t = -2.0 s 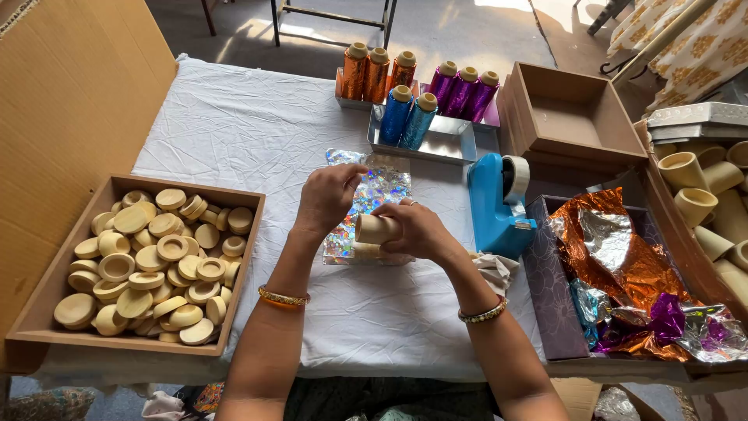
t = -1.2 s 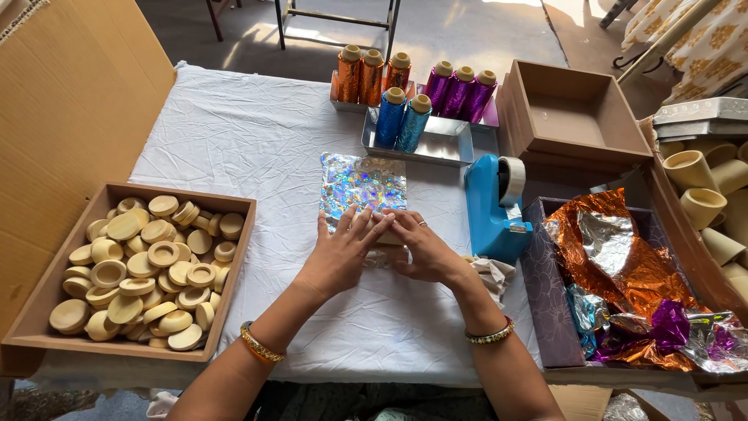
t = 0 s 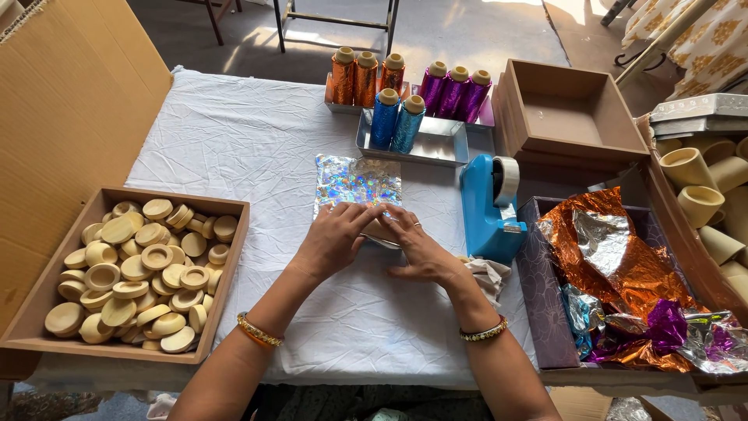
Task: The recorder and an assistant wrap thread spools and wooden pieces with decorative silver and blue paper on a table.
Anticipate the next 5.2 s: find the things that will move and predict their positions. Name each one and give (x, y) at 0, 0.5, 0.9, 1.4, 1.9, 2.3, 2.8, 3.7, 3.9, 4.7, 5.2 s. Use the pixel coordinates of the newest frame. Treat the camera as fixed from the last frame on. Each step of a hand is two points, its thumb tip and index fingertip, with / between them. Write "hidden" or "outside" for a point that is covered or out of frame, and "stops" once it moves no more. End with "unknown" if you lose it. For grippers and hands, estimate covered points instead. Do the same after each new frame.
blue and silver holographic foil sheet: (359, 199) (359, 199) (359, 200) (358, 200) (359, 202) (363, 202) (365, 202) (366, 213) (368, 217) stops
left hand: (365, 239)/(383, 204) (360, 240)/(372, 204) (359, 231)/(350, 223) (359, 230)/(348, 226) (355, 217)/(349, 200) (365, 235)/(378, 224) (364, 226)/(382, 210) (374, 245)/(375, 210) (375, 242)/(374, 211) (372, 249)/(380, 216) (376, 241)/(381, 211)
right hand: (386, 271)/(377, 211) (385, 248)/(382, 206) (393, 239)/(390, 206) (397, 224)/(390, 212) (387, 238)/(386, 218) (389, 235)/(388, 218) (393, 222)/(397, 203) (387, 244)/(390, 215) (385, 245)/(389, 218) (403, 210)/(412, 195) (401, 216)/(413, 190)

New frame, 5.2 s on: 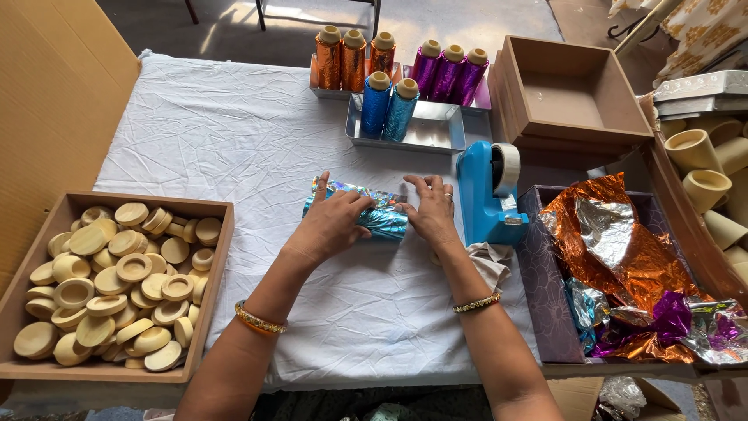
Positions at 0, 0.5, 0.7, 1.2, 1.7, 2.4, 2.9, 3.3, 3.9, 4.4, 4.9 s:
blue and silver holographic foil sheet: (363, 213) (366, 216) (367, 216) (371, 212) (372, 212) (372, 207) (369, 209) (384, 177) (375, 180) stops
left hand: (369, 237)/(373, 205) (370, 246)/(376, 203) (369, 241)/(377, 202) (377, 224)/(372, 201) (376, 216)/(374, 194) (358, 221)/(369, 195) (364, 227)/(372, 186) (369, 187)/(322, 138) (385, 199)/(385, 186) (391, 204)/(383, 193) (391, 204)/(386, 191)
right hand: (393, 208)/(405, 180) (395, 209)/(405, 183) (395, 209)/(404, 184) (406, 203)/(409, 183) (385, 239)/(386, 206) (389, 229)/(385, 194) (392, 226)/(382, 196) (401, 210)/(407, 184) (395, 216)/(397, 189) (387, 223)/(392, 188) (392, 222)/(391, 188)

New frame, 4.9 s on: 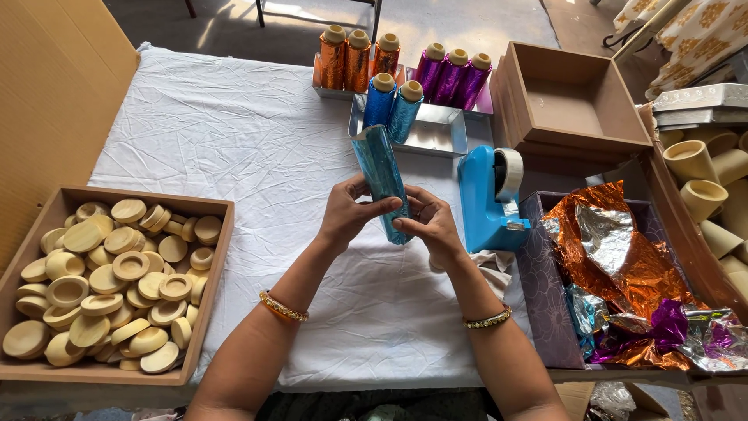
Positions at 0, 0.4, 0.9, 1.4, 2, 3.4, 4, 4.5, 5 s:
blue and silver holographic foil sheet: (382, 184) (365, 169) (384, 190) (387, 190) (386, 190) (385, 188) (387, 189) (388, 186) (378, 184)
strip of clear tape: hidden hidden hidden (506, 202) (510, 207) (510, 223) (509, 221) (510, 221) (403, 217)
left hand: (397, 204)/(391, 190) (383, 189)/(369, 180) (399, 213)/(382, 189) (399, 216)/(382, 188) (399, 216)/(383, 188) (399, 214)/(383, 188) (399, 215)/(383, 188) (399, 211)/(383, 183) (393, 201)/(385, 192)
right hand: (396, 222)/(395, 188) (437, 191)/(434, 185) (518, 245)/(520, 230) (508, 208)/(518, 183) (515, 219)/(533, 193) (507, 236)/(522, 217) (513, 234)/(514, 233) (513, 240)/(513, 244) (402, 216)/(408, 216)

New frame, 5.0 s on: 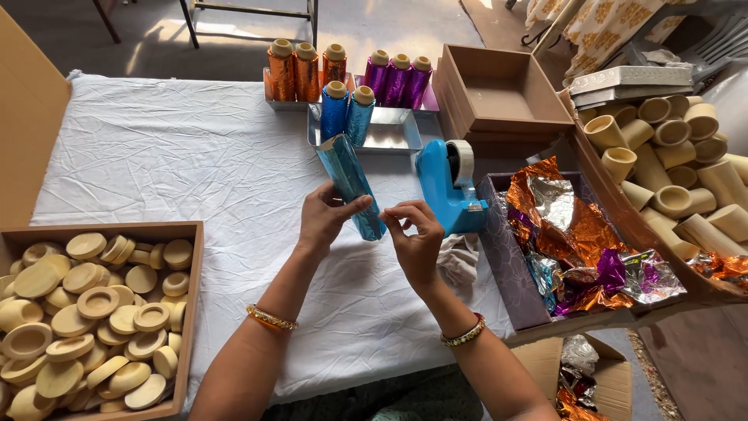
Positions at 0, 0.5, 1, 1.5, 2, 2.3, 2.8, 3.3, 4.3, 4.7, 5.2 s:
blue and silver holographic foil sheet: (352, 187) (351, 185) (346, 181) (348, 182) (342, 177) (353, 180) (364, 178) (365, 190) (367, 199) stops
strip of clear tape: (381, 215) (369, 214) (367, 211) hidden hidden hidden hidden hidden hidden hidden hidden
left hand: (369, 201)/(359, 193) (372, 200)/(362, 193) (369, 195)/(359, 190) (366, 194)/(357, 188) (366, 194)/(351, 184) (377, 201)/(351, 185) (367, 200)/(349, 180) (369, 205)/(358, 180) (368, 196)/(359, 191) (369, 198)/(364, 193) (368, 198)/(366, 186)
right hand: (380, 214)/(386, 213) (370, 219)/(373, 215) (362, 227)/(367, 211) (369, 214)/(381, 200) (370, 216)/(379, 184) (367, 192)/(373, 183) (371, 186)/(379, 164) (380, 191)/(376, 178) (380, 193)/(374, 190) (387, 195)/(376, 180) (385, 197)/(370, 182)

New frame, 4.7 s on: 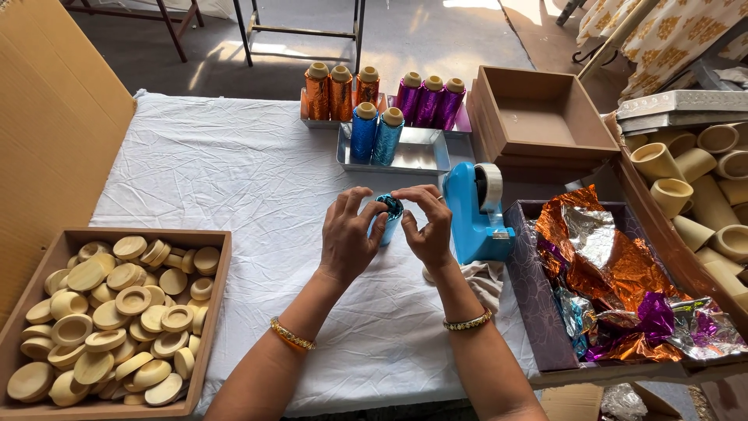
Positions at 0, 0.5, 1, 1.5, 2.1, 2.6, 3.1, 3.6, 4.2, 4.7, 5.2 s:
blue and silver holographic foil sheet: (387, 218) (385, 217) (384, 218) (380, 217) (377, 216) (385, 216) (386, 217) (384, 215) (382, 186) (372, 174) (371, 176)
left hand: (388, 215)/(383, 210) (387, 215)/(385, 203) (378, 212)/(381, 189) (375, 238)/(376, 183) (385, 241)/(379, 191) (386, 241)/(380, 208) (367, 236)/(377, 201) (366, 234)/(376, 206) (343, 217)/(336, 176) (350, 219)/(347, 182) (365, 196)/(349, 161)
right hand: (407, 212)/(395, 197) (404, 214)/(389, 199) (403, 217)/(391, 216) (401, 222)/(385, 212) (371, 222)/(382, 214) (380, 217)/(389, 197) (378, 223)/(384, 201) (373, 224)/(384, 205) (377, 183)/(382, 164) (368, 172)/(373, 144) (379, 189)/(394, 150)

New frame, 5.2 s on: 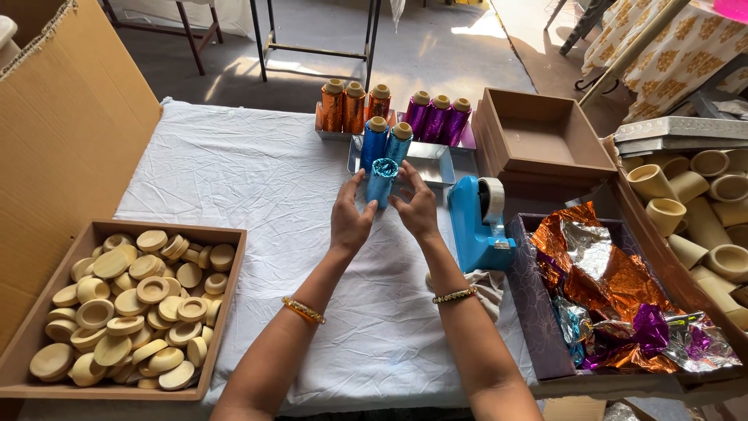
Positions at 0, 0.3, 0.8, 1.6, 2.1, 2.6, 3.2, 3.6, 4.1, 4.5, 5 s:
left hand: (375, 202)/(361, 169) (388, 190)/(378, 161) (391, 194)/(374, 163) (391, 195)/(376, 173) (392, 203)/(377, 174) (392, 204)/(375, 172) (369, 192)/(363, 173) (424, 247)/(426, 241) (420, 248)/(421, 242) (421, 251)/(422, 244) (420, 254)/(422, 246)
right hand: (388, 197)/(403, 161) (384, 193)/(387, 175) (389, 193)/(399, 159) (399, 189)/(383, 172) (403, 193)/(381, 169) (422, 238)/(414, 239) (423, 222)/(419, 221) (513, 251)/(514, 238) (511, 241)/(511, 243) stops

